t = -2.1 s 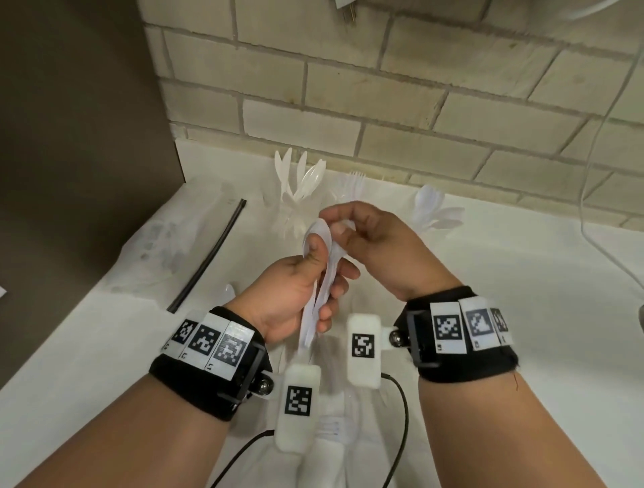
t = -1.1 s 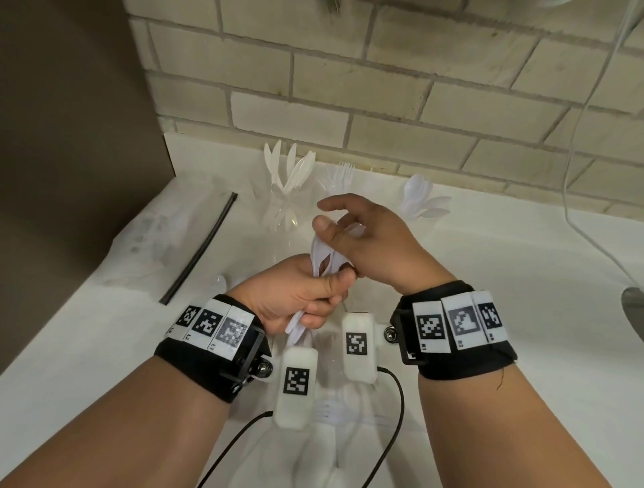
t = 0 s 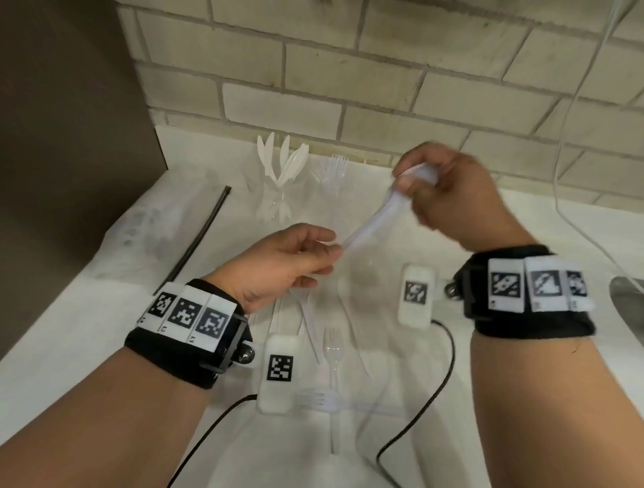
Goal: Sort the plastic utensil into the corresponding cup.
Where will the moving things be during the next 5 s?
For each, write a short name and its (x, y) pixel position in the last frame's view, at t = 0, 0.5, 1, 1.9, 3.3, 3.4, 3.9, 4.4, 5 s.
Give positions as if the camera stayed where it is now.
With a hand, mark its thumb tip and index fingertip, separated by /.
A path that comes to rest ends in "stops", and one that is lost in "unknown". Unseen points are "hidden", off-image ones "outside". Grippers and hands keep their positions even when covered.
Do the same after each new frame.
small stack of white plastic spoons: (387, 208) (414, 182) (396, 207) stops
bunch of white plastic cutlery: (307, 327) (307, 327) (307, 327) (270, 316) (276, 298) (276, 298) (269, 282) (276, 267) (283, 279)
left hand: (345, 255)/(339, 240) (235, 275)/(233, 249) (231, 336)/(204, 273) (275, 341)/(263, 272) (256, 311)/(255, 273) (259, 307)/(260, 273) (264, 298)/(280, 282) (267, 305)/(287, 284) (257, 211)/(251, 196)
right hand: (403, 178)/(398, 174) (430, 151)/(429, 147) (372, 250)/(379, 237) (375, 337)/(379, 341) (301, 280)/(317, 297) (277, 285)/(308, 300) (268, 312)/(285, 292) (285, 284)/(299, 272) (287, 301)/(294, 278)

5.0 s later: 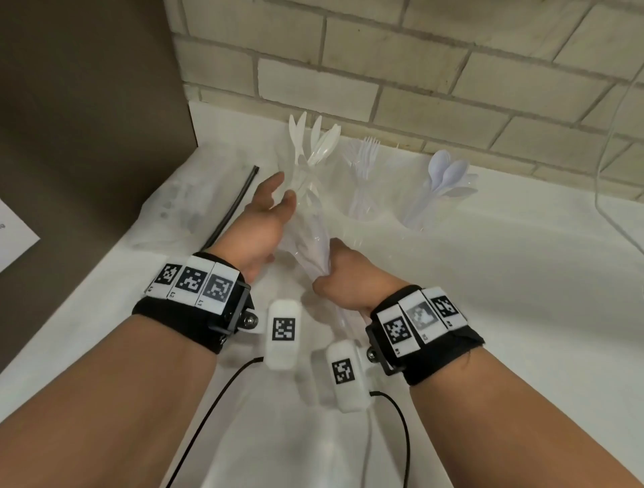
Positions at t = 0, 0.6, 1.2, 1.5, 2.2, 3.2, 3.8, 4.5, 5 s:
bunch of white plastic cutlery: (317, 257) (369, 221) (361, 195) (358, 195) (331, 219) (306, 203) (310, 207) (308, 214) (276, 212)
few white plastic knives: hidden hidden hidden hidden hidden hidden (331, 158) (340, 150) (384, 49)
left hand: (293, 189)/(285, 174) (278, 169)/(300, 171) (307, 215)/(343, 234) (308, 208)/(337, 206) (371, 222)/(363, 210) (326, 202)/(321, 198) (334, 215)/(322, 202) (329, 219)/(328, 207) (298, 206)/(304, 202)
right hand: (317, 280)/(323, 259) (339, 226)/(336, 229) (315, 207)/(319, 197) (315, 218)/(314, 186) (293, 271)/(286, 251) (311, 162)/(318, 170) (325, 151)/(350, 173) (340, 131)/(336, 141) (404, 24)/(394, 29)

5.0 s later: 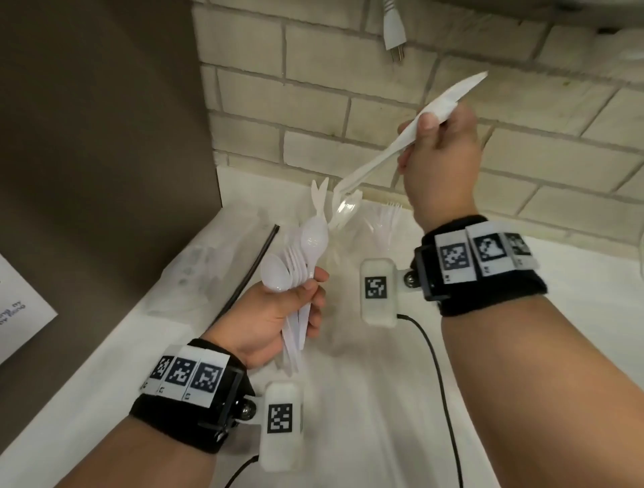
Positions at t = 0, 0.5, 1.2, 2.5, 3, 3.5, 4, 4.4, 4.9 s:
bunch of white plastic cutlery: (297, 287) (283, 280) (316, 299) (329, 295) (321, 275) (319, 274) (323, 277) (349, 289) (373, 312)
few white plastic knives: (411, 134) (338, 195) hidden hidden hidden hidden hidden hidden hidden
few white plastic forks: hidden hidden hidden (365, 245) (407, 181) (431, 168) (390, 236) hidden hidden
left hand: (320, 283)/(327, 278) (304, 273)/(313, 263) (340, 297)/(345, 293) (341, 302)/(361, 305) (319, 291)/(341, 293) (317, 289)/(337, 291) (323, 290)/(344, 290) (364, 291)/(380, 292) (428, 334)/(398, 327)
right hand: (431, 112)/(420, 117) (330, 184)/(347, 187) (329, 256)/(338, 266) (368, 217)/(373, 215) (432, 150)/(429, 141) (419, 149)/(424, 142) (405, 181)/(411, 163) (373, 234)/(361, 230) (389, 265)/(370, 255)

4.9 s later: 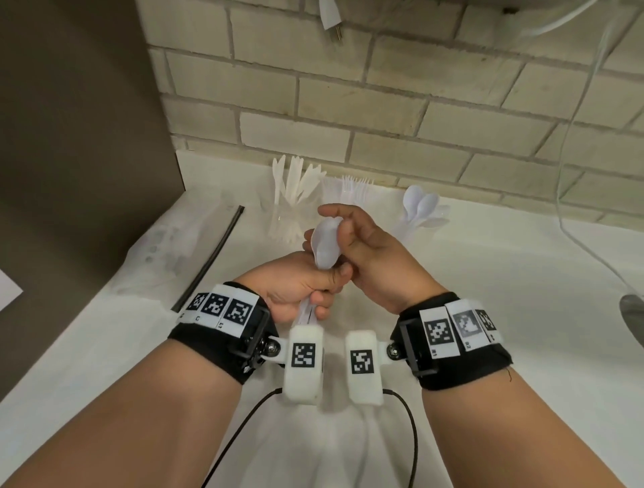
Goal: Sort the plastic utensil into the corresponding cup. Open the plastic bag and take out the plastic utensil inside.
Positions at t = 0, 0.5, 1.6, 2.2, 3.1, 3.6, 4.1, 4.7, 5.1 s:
bunch of white plastic cutlery: (322, 264) (438, 186) hidden hidden hidden hidden hidden hidden hidden
translucent plastic bag with black zipper: (176, 250) (194, 228) (218, 283) (291, 331) (273, 323) (335, 314) (339, 307) (315, 304) (307, 314)
left hand: (367, 277)/(345, 276) (222, 252)/(201, 230) (187, 339)/(202, 334) (255, 340)/(275, 350) (368, 275)/(362, 282) (274, 287)/(270, 290) (311, 273)/(325, 279) (282, 254)/(304, 244) (286, 272)/(296, 266)
right hand: (331, 221)/(317, 215) (485, 148)/(468, 127) (416, 189)/(411, 178) (323, 309)/(326, 258) (365, 288)/(374, 290) (424, 265)/(426, 265) (348, 309)/(344, 302) (336, 279)/(333, 274) (343, 290)/(332, 248)

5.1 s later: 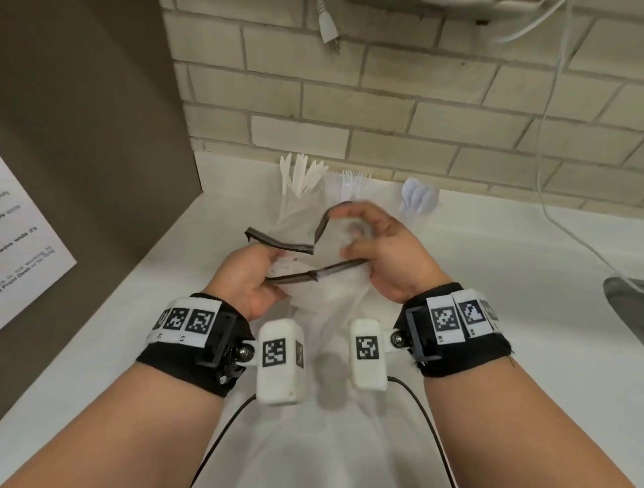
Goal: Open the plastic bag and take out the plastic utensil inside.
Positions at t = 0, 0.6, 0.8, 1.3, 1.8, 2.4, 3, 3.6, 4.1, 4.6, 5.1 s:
translucent plastic bag with black zipper: (312, 277) (313, 291) (313, 302) (318, 294) (320, 317) (317, 312) (312, 316) (311, 320) (308, 321) (307, 325) (293, 337)
large bundle of mixed plastic cutlery: hidden hidden hidden hidden hidden (299, 312) (292, 319) (293, 321) (293, 320) (293, 322) (297, 299)
left hand: (294, 246)/(303, 243) (320, 250)/(322, 219) (320, 280)/(315, 278) (304, 301)/(283, 266) (290, 303)/(279, 295) (260, 314)/(280, 288) (265, 338)/(280, 284) (264, 344)/(288, 285) (265, 350)/(282, 293) (269, 349)/(289, 291) (260, 352)/(274, 307)
right hand: (342, 257)/(332, 220) (354, 286)/(312, 252) (351, 292)/(300, 272) (323, 331)/(334, 306) (352, 327)/(332, 297) (308, 339)/(319, 314) (307, 326)/(316, 306) (299, 337)/(308, 323) (310, 337)/(311, 322) (298, 352)/(302, 341) (294, 326)/(284, 299)

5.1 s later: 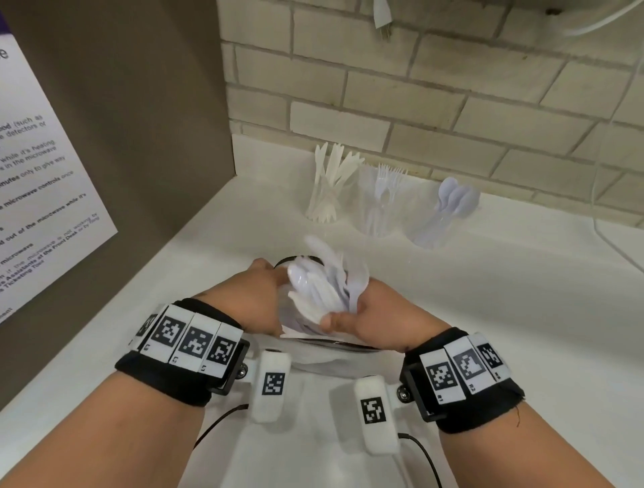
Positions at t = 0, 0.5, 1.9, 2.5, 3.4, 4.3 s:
translucent plastic bag with black zipper: (317, 327) (334, 300) stops
large bundle of mixed plastic cutlery: (324, 290) (396, 183) (319, 201) (291, 203) (305, 212) (302, 209)
stack of white plastic knives: hidden hidden hidden hidden (315, 198) (326, 228)
left hand: (283, 338)/(299, 295) (310, 212)/(320, 212) (349, 197)/(359, 192) (313, 177)/(314, 189) (344, 224)/(350, 190) (321, 191)/(343, 190)
right hand: (319, 317)/(311, 288) (368, 182)/(360, 170) (303, 271)/(304, 247) (328, 191)/(342, 188) (313, 179)/(312, 183) (327, 176)/(321, 176)

